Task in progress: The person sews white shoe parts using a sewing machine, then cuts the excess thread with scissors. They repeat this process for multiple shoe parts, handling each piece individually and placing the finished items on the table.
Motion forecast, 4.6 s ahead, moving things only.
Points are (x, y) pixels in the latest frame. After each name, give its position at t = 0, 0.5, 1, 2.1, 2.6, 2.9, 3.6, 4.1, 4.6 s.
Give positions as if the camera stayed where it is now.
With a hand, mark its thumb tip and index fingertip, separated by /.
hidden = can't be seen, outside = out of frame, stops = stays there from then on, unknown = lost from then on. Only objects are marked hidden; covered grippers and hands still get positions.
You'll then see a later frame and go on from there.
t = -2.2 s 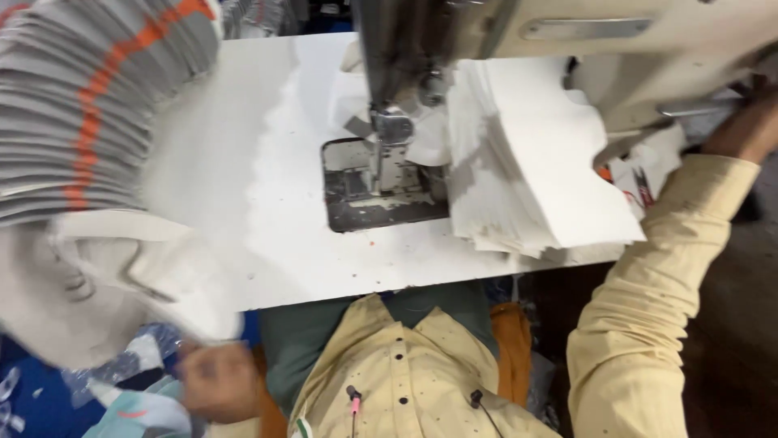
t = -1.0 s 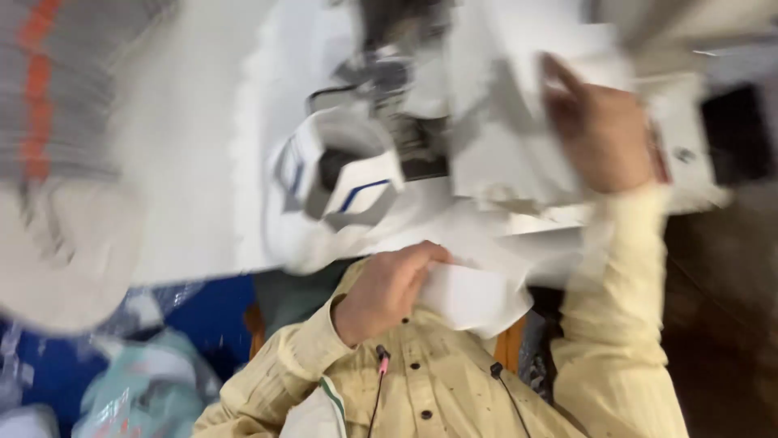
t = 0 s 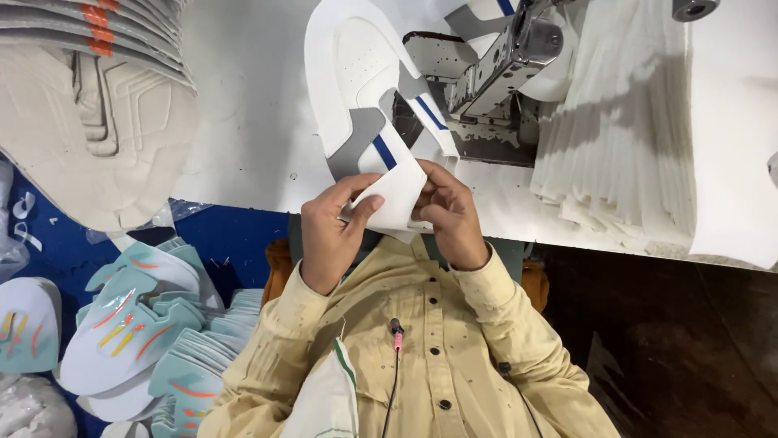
white shoe upper with blue stripes: (371, 107) (374, 105) (451, 6) outside outside outside outside outside hidden
white curved lining piece: (394, 201) (393, 200) (428, 164) (402, 106) (389, 109) (389, 111) (422, 102) (456, 125) (436, 90)
left hand: (382, 193)/(376, 178) (387, 196)/(369, 172) (452, 119)/(452, 62) (470, 33)/(471, 8) (465, 31)/(464, 0) (465, 39)/(466, 4) (471, 76)/(454, 27) (469, 63)/(457, 21) (478, 199)/(493, 125)
right hand: (422, 210)/(409, 161) (414, 178)/(401, 167) (483, 103)/(511, 61) unknown

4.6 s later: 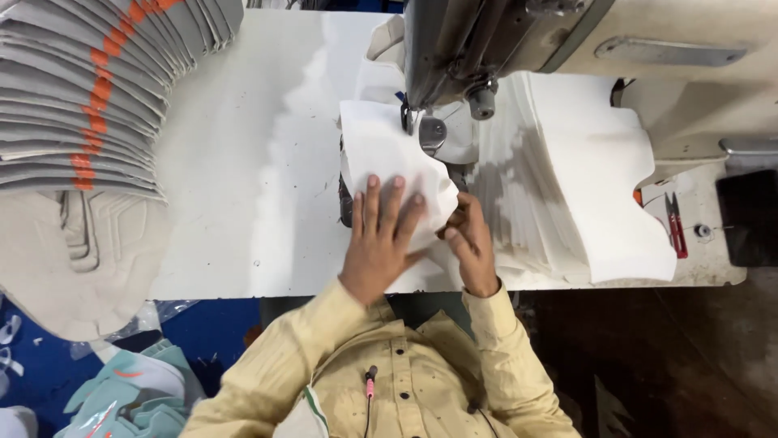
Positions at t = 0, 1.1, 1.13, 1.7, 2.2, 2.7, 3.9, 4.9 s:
white shoe upper with blue stripes: hidden (409, 213) (412, 203) (383, 189) (356, 177) (354, 174) hidden hidden
white curved lining piece: (395, 170) (384, 167) (386, 169) (395, 164) (379, 119) (368, 121) (376, 131) (375, 150)
left hand: (422, 259)/(418, 201) (389, 202)/(388, 175) (393, 208)/(395, 181) (388, 211)/(413, 183) (370, 146)/(378, 136) (364, 146)/(370, 128) (375, 173)/(386, 157) (393, 202)/(403, 188)
right hand: (444, 229)/(452, 195) (434, 186)/(417, 210) (433, 189)/(419, 213) (419, 196)/(409, 201) (397, 153)/(363, 153) (399, 147)/(367, 164) (377, 188)/(382, 164) (422, 208)/(428, 191)

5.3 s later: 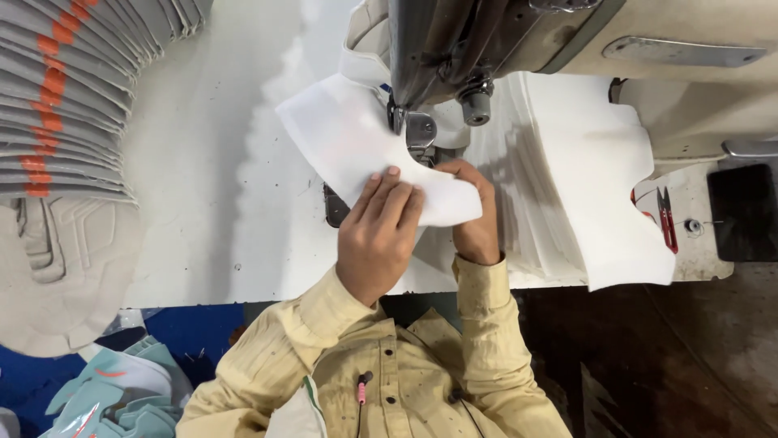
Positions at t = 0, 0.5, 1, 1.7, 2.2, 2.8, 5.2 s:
white shoe upper with blue stripes: hidden hidden hidden (338, 159) (329, 139) (327, 124) outside
white curved lining piece: (368, 152) (379, 124) (381, 114) (375, 108) (371, 97) (360, 72) outside
left hand: (409, 208)/(414, 189) (406, 182)/(408, 159) (389, 169)/(396, 146) (394, 172)/(397, 160) (392, 161)/(388, 153) (396, 141)/(386, 136) (366, 66)/(363, 51)
right hand: (439, 184)/(433, 174) (416, 173)/(423, 161) (404, 182)/(411, 159) (393, 187)/(389, 163) (373, 181)/(374, 182) (372, 157)/(368, 146) unknown

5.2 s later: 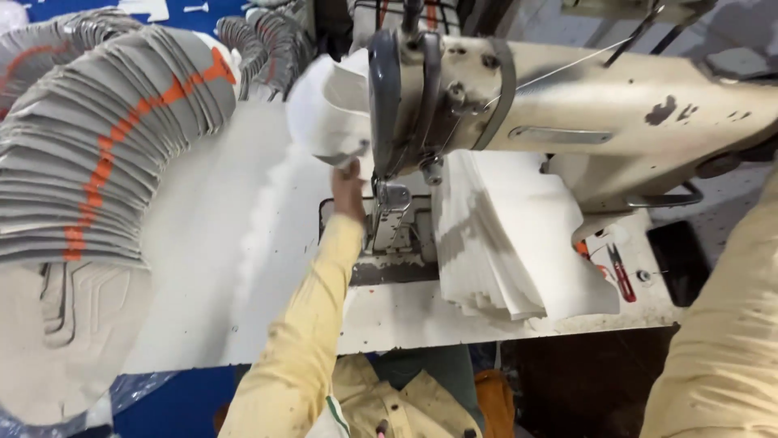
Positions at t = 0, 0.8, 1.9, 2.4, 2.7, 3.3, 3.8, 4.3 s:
white shoe upper with blue stripes: (334, 116) (337, 168) (337, 168) (337, 168) hidden hidden hidden hidden
white curved lining piece: (319, 103) (337, 115) hidden hidden hidden hidden hidden hidden
white shoe upper with blue stripes: hidden hidden (304, 257) (303, 255) (303, 258) (327, 271) (316, 257) (340, 163)
white curved lining piece: (535, 225) (535, 225) (366, 400) (371, 382) (334, 342) (339, 359) (334, 338) (350, 259)

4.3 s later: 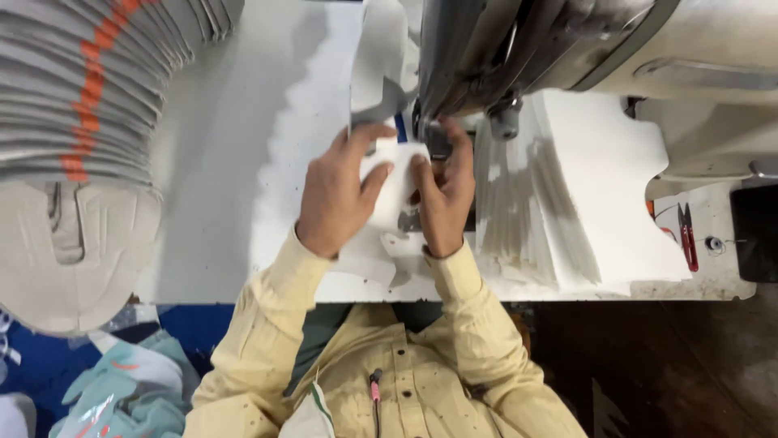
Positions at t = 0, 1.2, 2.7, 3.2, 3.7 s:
white shoe upper with blue stripes: (382, 85) (396, 81) (195, 191) stops
white curved lining piece: (383, 207) (373, 203) (336, 253) stops
left hand: (389, 166)/(384, 133) (396, 148)/(388, 136) (331, 177)/(301, 155) (415, 128)/(420, 110) (556, 7)/outside

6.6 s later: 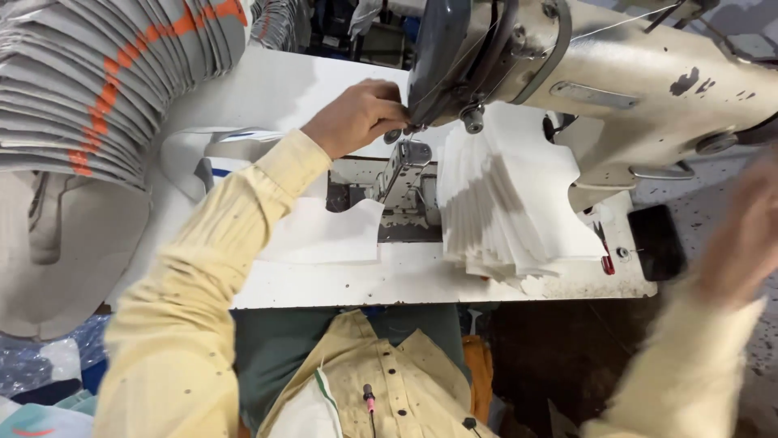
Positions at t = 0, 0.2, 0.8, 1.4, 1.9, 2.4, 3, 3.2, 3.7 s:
left hand: (404, 125)/(405, 122) (391, 114)/(413, 119) (376, 139)/(402, 130) (418, 185)/(421, 173) (410, 219)/(418, 219) (389, 284)/(398, 287) (380, 271)/(385, 273) (376, 272)/(385, 275) (400, 271)/(404, 270)
right hand: outside/(729, 145) (413, 227)/(405, 205) (401, 131)/(372, 103) (416, 220)/(413, 210) (407, 244)/(409, 244) (479, 329)/(469, 334) (652, 183)/(663, 172) (608, 164)/(611, 156) (607, 248)/(619, 242)

